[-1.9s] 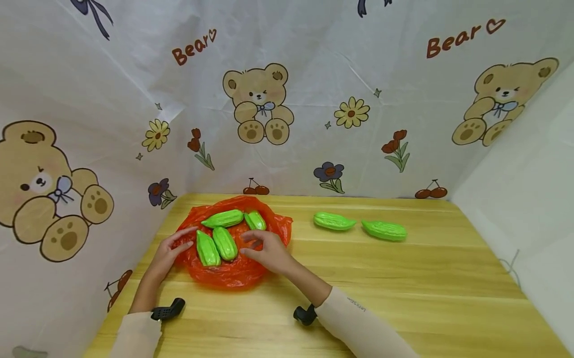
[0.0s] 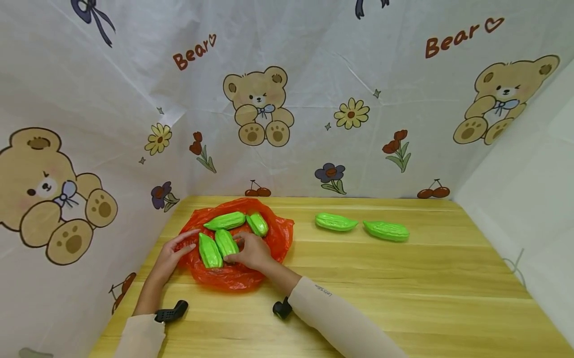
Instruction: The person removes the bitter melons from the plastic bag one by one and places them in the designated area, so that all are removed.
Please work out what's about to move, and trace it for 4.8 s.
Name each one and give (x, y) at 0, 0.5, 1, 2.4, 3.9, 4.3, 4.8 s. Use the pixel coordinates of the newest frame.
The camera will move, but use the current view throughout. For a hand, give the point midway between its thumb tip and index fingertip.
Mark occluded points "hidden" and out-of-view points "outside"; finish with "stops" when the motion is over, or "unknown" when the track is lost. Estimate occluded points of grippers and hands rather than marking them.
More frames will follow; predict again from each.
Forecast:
green bitter melon: (226, 245) (226, 245) (227, 244) (233, 238) (263, 250) (279, 250) (296, 252)
right hand: (232, 249) (232, 249) (233, 249) (242, 241) (276, 250) (293, 252) (311, 253)

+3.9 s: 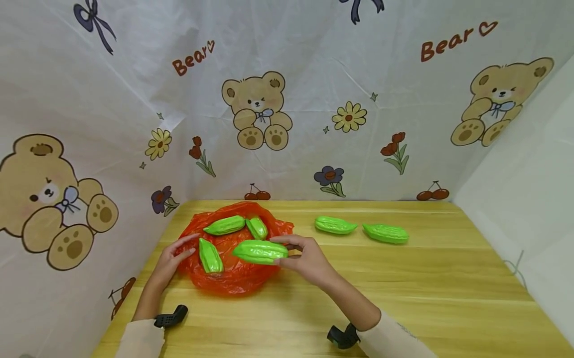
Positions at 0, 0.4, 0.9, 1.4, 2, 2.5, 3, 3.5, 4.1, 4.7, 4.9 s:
green bitter melon: (262, 253) (278, 253) (295, 255) (301, 256) (312, 248) (320, 242) (326, 242) (333, 242) stops
right hand: (275, 253) (292, 254) (310, 255) (316, 257) (326, 249) (335, 245) (341, 244) (348, 243) (350, 244) stops

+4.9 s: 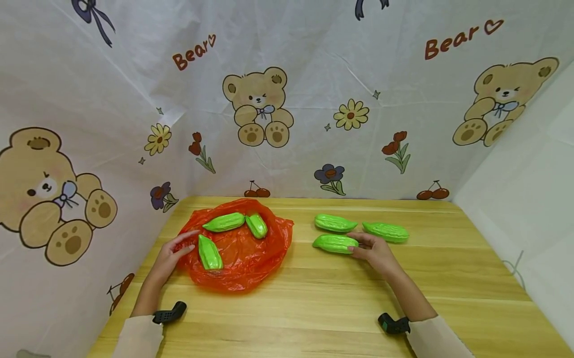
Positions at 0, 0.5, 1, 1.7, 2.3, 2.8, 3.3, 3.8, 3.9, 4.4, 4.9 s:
right hand: (353, 242) (353, 241) (355, 241) (354, 239) (343, 242) (330, 252) (317, 262) (304, 275) (300, 277) (272, 280) (249, 273)

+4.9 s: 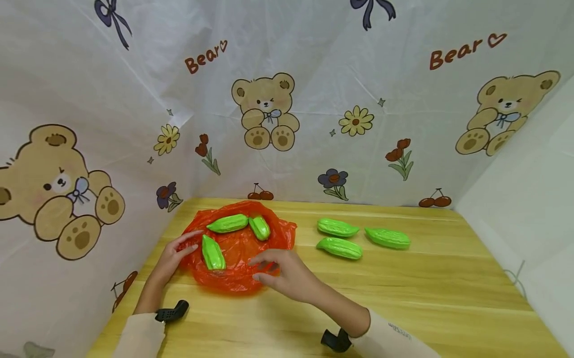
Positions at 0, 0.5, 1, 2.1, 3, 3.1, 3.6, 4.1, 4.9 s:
right hand: (253, 273) (239, 262) (229, 254) (223, 253) (214, 258) (214, 259) (213, 258) (219, 255) (227, 254)

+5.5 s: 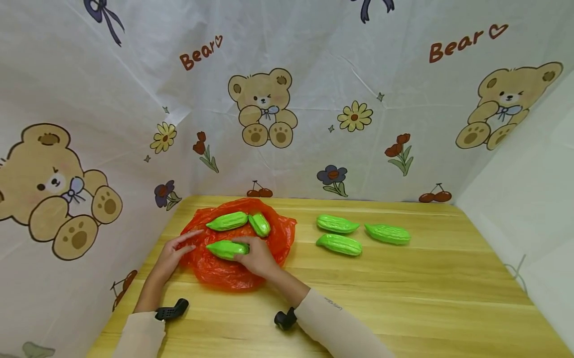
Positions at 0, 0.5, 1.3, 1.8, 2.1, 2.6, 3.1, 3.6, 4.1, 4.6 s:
green bitter melon: (229, 250) (231, 252) (240, 253) (248, 252) (253, 252) (267, 248) (280, 251) (298, 251) (313, 255) (330, 257)
right hand: (234, 250) (239, 251) (250, 252) (260, 252) (266, 251) (280, 248) (293, 251) (312, 251) (326, 256) (344, 258)

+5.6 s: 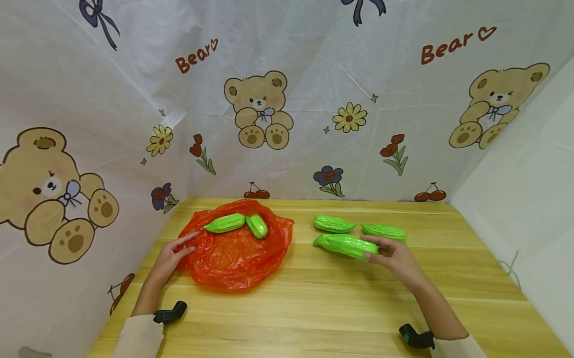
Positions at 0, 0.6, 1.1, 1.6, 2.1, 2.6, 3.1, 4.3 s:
green bitter melon: (353, 248) (366, 247) (376, 248) (384, 249) (390, 250) (390, 255) stops
right hand: (367, 247) (379, 246) (391, 248) (399, 250) (404, 250) (405, 254) (405, 256) (411, 254)

